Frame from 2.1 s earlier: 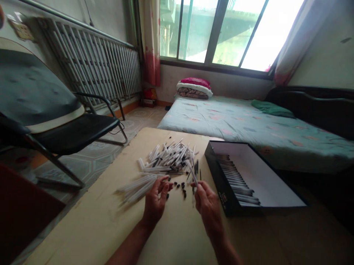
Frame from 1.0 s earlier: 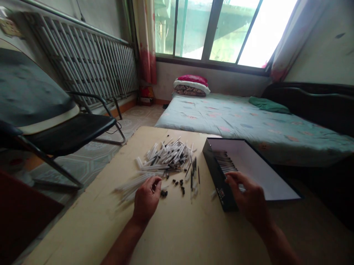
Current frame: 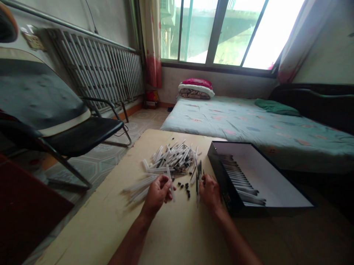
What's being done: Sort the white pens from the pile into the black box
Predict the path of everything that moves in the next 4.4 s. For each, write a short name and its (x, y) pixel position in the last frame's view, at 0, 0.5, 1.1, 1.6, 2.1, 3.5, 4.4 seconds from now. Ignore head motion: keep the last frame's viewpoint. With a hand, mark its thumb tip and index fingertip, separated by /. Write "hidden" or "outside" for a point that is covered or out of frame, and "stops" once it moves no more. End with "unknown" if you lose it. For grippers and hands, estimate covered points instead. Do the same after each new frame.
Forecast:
translucent white pen barrel: (170, 183) (164, 181) (161, 180) (163, 181) (166, 181) (169, 182) (171, 183)
thin black ink refill: (204, 176) (204, 176) (186, 181) (175, 194) hidden hidden hidden
left hand: (172, 181)/(170, 184) (165, 179)/(163, 181) (162, 178)/(161, 179) (163, 178)/(162, 180) (167, 181)/(166, 181) (169, 182)/(167, 181) (172, 183)/(170, 182)
right hand: (203, 182)/(200, 182) (204, 178)/(206, 176) (192, 185)/(191, 187) (184, 202)/(183, 206) (204, 178)/(200, 184) (183, 191)/(184, 189) (187, 190)/(186, 193)

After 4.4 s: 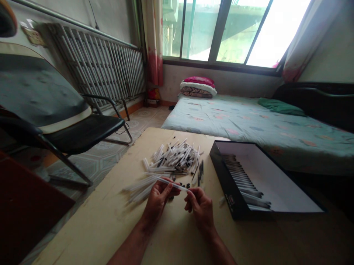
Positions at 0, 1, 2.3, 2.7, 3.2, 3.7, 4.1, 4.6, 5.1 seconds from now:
translucent white pen barrel: (173, 184) (173, 185) (173, 184) (173, 184) (174, 186) (176, 186) (190, 180) (189, 182) (180, 190)
left hand: (173, 184)/(171, 183) (173, 184)/(170, 183) (173, 184)/(170, 182) (174, 184)/(171, 183) (175, 184)/(172, 184) (180, 191)/(179, 186) (174, 199)/(172, 197) (175, 191)/(177, 190) (167, 183)/(165, 178)
right hand: (188, 191)/(187, 194) (190, 192)/(187, 199) (189, 193)/(187, 195) (189, 194)/(186, 195) (190, 193)/(186, 198) (186, 196)/(181, 190) (195, 190)/(190, 189) (195, 194)/(190, 190) (185, 198)/(182, 200)

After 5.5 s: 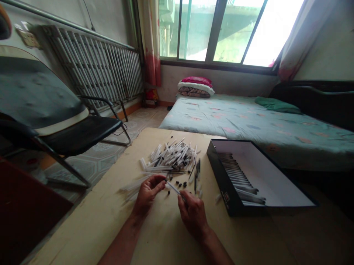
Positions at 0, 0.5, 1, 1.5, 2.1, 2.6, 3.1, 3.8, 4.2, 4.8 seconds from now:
translucent white pen barrel: (175, 189) (173, 190) (177, 188) (186, 183) (181, 189) (175, 191) (173, 191) (171, 191) (172, 194) (232, 157)
clear pen cap: hidden hidden hidden (167, 187) (167, 178) (165, 182) (166, 184) (167, 185) (167, 187) (227, 147)
left hand: (167, 182)/(165, 178) (167, 181)/(166, 179) (162, 178)/(163, 177) (167, 186)/(171, 181) (167, 181)/(166, 177) (164, 179)/(163, 179) (165, 179)/(165, 181) (165, 179)/(165, 181) (166, 180)/(166, 181) (156, 177)/(157, 176)
right hand: (181, 197)/(177, 198) (178, 199)/(174, 199) (180, 196)/(178, 201) (189, 190)/(185, 194) (183, 194)/(181, 199) (180, 198)/(178, 201) (179, 200)/(177, 202) (176, 199)/(174, 204) (174, 197)/(171, 208) (236, 169)/(230, 166)

